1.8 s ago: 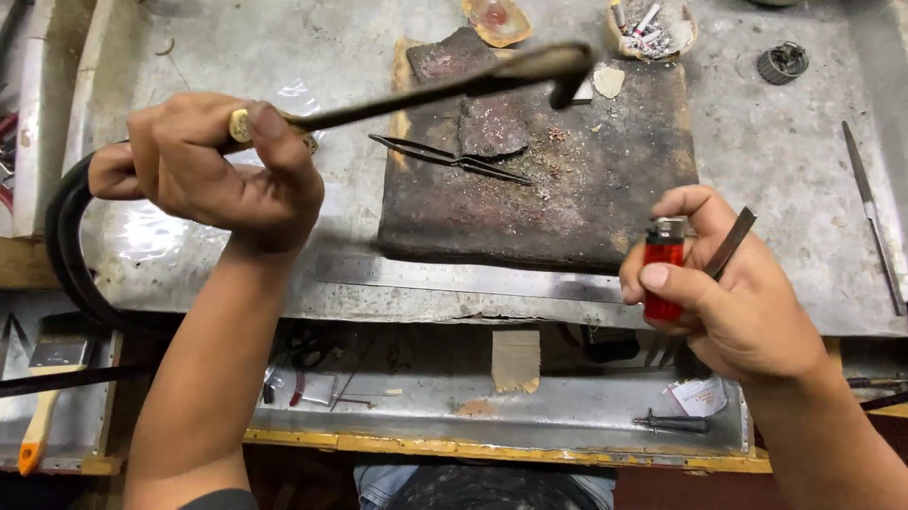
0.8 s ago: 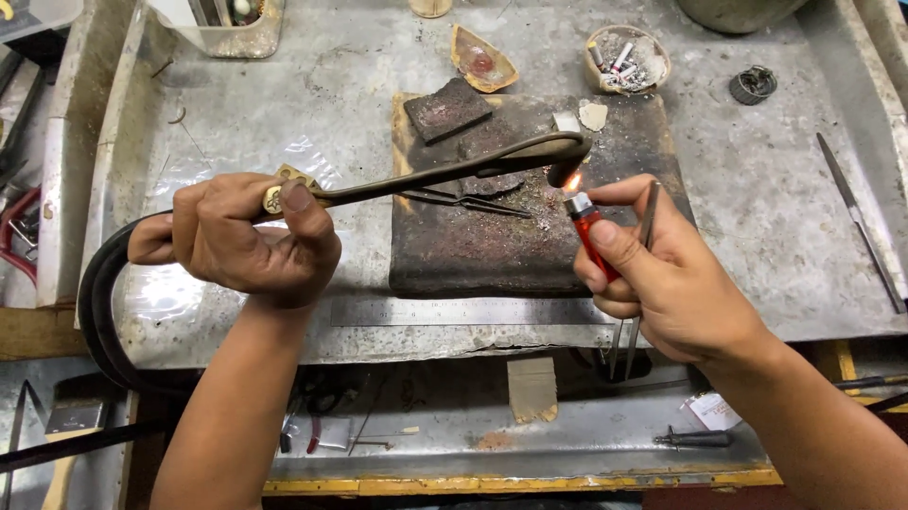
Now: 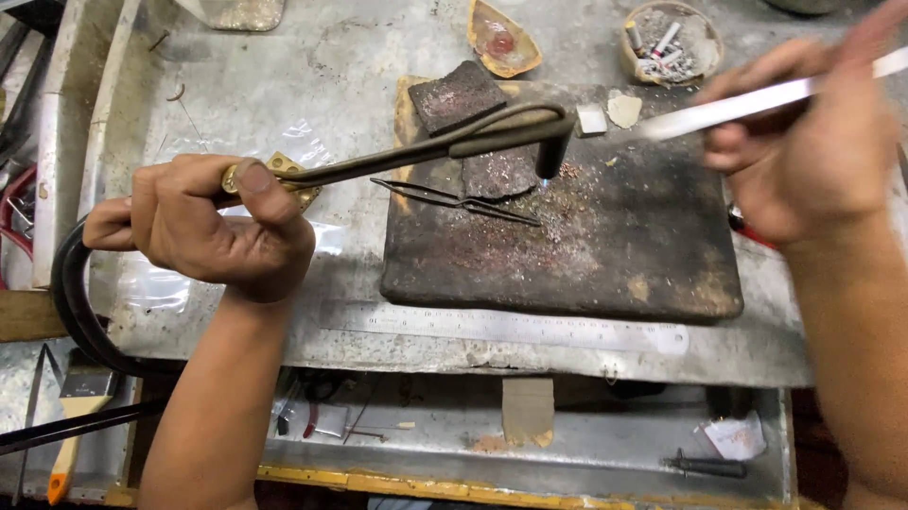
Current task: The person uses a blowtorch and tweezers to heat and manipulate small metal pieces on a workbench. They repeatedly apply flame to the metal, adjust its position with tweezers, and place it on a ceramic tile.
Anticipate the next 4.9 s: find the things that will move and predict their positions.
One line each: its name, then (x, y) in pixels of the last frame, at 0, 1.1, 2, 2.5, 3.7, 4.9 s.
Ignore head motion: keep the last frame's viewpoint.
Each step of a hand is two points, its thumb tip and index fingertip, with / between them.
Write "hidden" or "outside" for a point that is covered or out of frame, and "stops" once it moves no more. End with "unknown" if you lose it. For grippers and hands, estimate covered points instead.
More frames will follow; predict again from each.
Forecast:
brass blowtorch with black hose: (348, 170) (354, 212) stops
long silver tweezers: (773, 96) (667, 142) (659, 149) stops
left hand: (236, 169)/(248, 184) (276, 194)/(264, 191) (283, 201)/(265, 192) stops
right hand: (863, 22)/(754, 90) (646, 145)/(647, 156) stops

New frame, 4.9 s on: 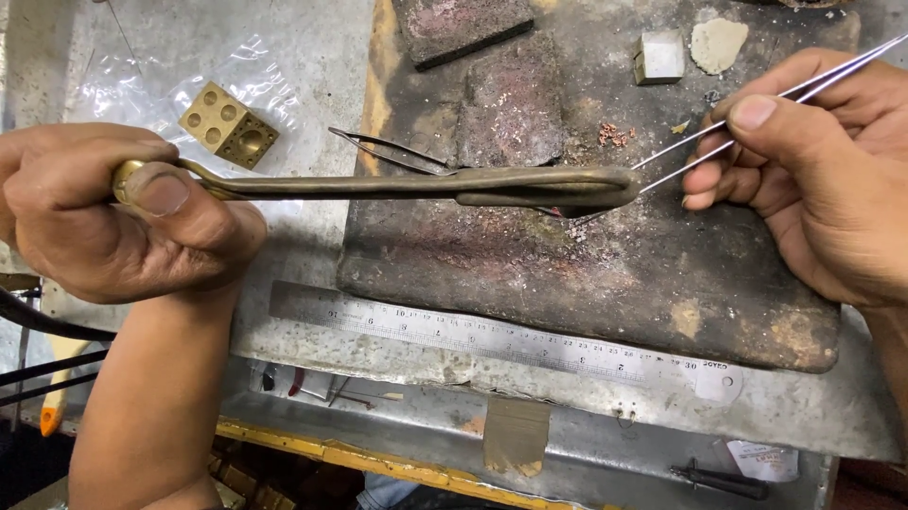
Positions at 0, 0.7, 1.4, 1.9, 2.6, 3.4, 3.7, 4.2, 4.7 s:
brass blowtorch with black hose: (298, 187) (299, 185) (295, 181) (80, 62) (19, 58) outside stops
long silver tweezers: (756, 112) (755, 112) (754, 109) (782, 97) (788, 80) (820, 103) (878, 67) (879, 72) (841, 126)
left hand: (150, 171)/(163, 154) (150, 170)/(160, 156) (146, 163)/(156, 156) outside (43, 44)/outside (407, 156)/(397, 147) (409, 157)/(399, 147) (401, 164)/(401, 148) (405, 170)/(408, 140)
right hand: (740, 107)/(741, 126) (739, 108)/(738, 127) (738, 107)/(737, 127) (762, 87)/(762, 103) (821, 57)/(804, 56) (766, 113)/(777, 112) (869, 53)/(859, 61) (867, 54)/(855, 69) (796, 142)/(791, 133)

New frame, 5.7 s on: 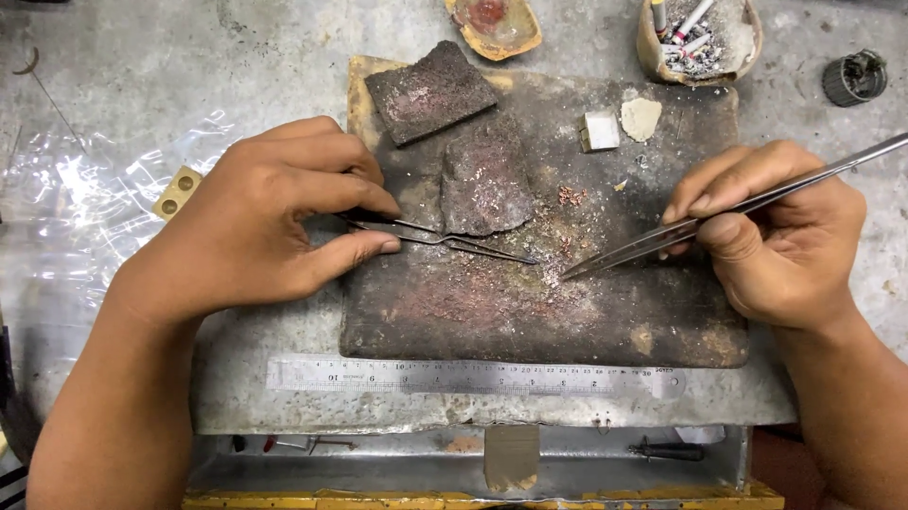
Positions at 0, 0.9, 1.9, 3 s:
long silver tweezers: (738, 208) (730, 209) (714, 220) (706, 218)
black cross-locking tweezers: (441, 237) (440, 239) (438, 239) (420, 241)
left hand: (400, 245)/(395, 223) (401, 249)/(393, 220) (406, 239)/(394, 233) (386, 239)/(372, 239)
right hand: (711, 227)/(710, 207) (707, 225)/(704, 208) (690, 227)/(706, 210) (686, 230)/(700, 206)

